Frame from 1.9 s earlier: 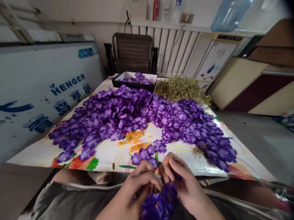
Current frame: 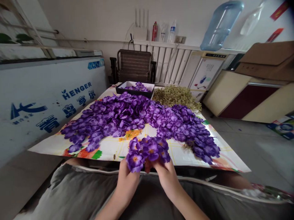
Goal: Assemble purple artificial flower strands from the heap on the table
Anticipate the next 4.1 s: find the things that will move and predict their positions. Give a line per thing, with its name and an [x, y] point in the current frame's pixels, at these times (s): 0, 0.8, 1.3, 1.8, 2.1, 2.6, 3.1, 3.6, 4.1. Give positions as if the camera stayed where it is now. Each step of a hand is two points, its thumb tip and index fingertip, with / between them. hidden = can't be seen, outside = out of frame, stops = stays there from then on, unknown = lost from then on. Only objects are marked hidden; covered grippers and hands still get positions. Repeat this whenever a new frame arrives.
purple flower sprig with several blossoms: [147, 152] [148, 150] [150, 148] [151, 149] [158, 158] [176, 114] [150, 85] [146, 86] [146, 86]
left hand: [143, 161]/[139, 158] [148, 159]/[146, 153] [134, 144]/[140, 150] [134, 143]/[140, 144] [140, 152]/[142, 162] [129, 141]/[134, 146] [125, 141]/[134, 147] [132, 138]/[132, 152] [139, 138]/[134, 152]
right hand: [149, 156]/[148, 162] [154, 152]/[154, 155] [157, 151]/[159, 158] [158, 152]/[158, 156] [160, 153]/[159, 148] [171, 111]/[172, 113] [151, 83]/[154, 80] [182, 121]/[179, 122] [194, 135]/[194, 133]

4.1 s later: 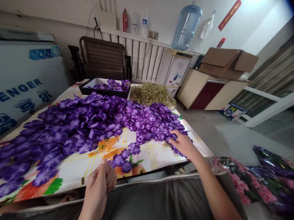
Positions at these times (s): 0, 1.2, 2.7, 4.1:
green branched plastic stem: [168, 144] [131, 202] outside outside
purple fabric petal piece: [134, 149] [134, 149] [133, 174] [134, 185]
left hand: [112, 156]/[106, 175] [118, 175]/[121, 184] [123, 170]/[119, 186] [124, 191]/[126, 202]
right hand: [171, 136]/[172, 134] [134, 158]/[134, 162] [134, 151]/[132, 152] [135, 188]/[131, 199]

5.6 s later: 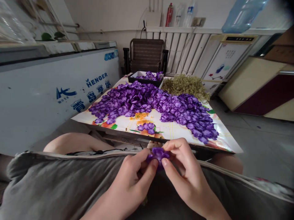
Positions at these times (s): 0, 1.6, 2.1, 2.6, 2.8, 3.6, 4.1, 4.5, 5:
green branched plastic stem: [145, 201] hidden hidden hidden [113, 124] hidden hidden hidden [134, 124]
purple fabric petal piece: [158, 156] hidden hidden hidden [111, 112] [151, 111] [152, 110] [151, 110] [144, 112]
small orange flower stamen: hidden hidden hidden hidden hidden hidden [159, 109] [159, 108] [147, 110]
grey cushion: [154, 199] [129, 176] [124, 182] hidden hidden hidden hidden hidden hidden
right hand: [166, 159]/[164, 151] [170, 161]/[164, 164] [158, 172]/[152, 177] [158, 123]/[160, 129] [148, 118]/[149, 117] [156, 109]/[156, 112] [159, 110]/[159, 109] [158, 109]/[159, 108] [147, 110]/[149, 110]

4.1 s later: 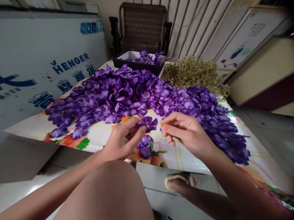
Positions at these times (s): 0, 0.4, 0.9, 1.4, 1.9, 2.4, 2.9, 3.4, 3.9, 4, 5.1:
green branched plastic stem: hidden hidden [105, 166] [95, 167] [109, 161] [122, 154] [136, 148] [114, 168] [119, 161] [119, 159] [120, 158]
purple fabric petal piece: [148, 124] [146, 125] [129, 134] [121, 136] [132, 132] [143, 131] [156, 137] [136, 158] [141, 157] stops
small orange flower stamen: [163, 125] [162, 125] [136, 132] [125, 137] hidden hidden hidden hidden hidden hidden hidden
left hand: [144, 129]/[137, 137] [144, 129]/[138, 137] [135, 133]/[127, 144] [126, 135]/[117, 147] [124, 139]/[126, 142] [130, 132]/[132, 137] [134, 140]/[137, 136] [131, 150]/[129, 151] [131, 148]/[131, 153] [131, 146]/[130, 152] [133, 146]/[132, 151]
right hand: [163, 128]/[164, 126] [161, 127]/[163, 125] [136, 135]/[140, 130] [124, 139]/[127, 134] [131, 138]/[125, 128] [142, 135]/[140, 134] [149, 135]/[151, 134] [140, 149]/[135, 162] [151, 153]/[141, 164] [151, 154]/[141, 163] [150, 151]/[141, 160]

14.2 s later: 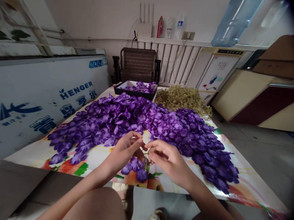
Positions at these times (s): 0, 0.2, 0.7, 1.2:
green branched plastic stem: [147, 156] [147, 154] [144, 153] [130, 166]
purple fabric petal piece: [133, 164] [137, 164] [140, 161] [118, 180]
left hand: [147, 141]/[143, 141] [149, 153]/[146, 141] [144, 153]/[150, 148] [132, 160]/[133, 169]
right hand: [149, 154]/[144, 150] [149, 152]/[148, 150] [141, 151]/[147, 156] [135, 154]/[138, 158]

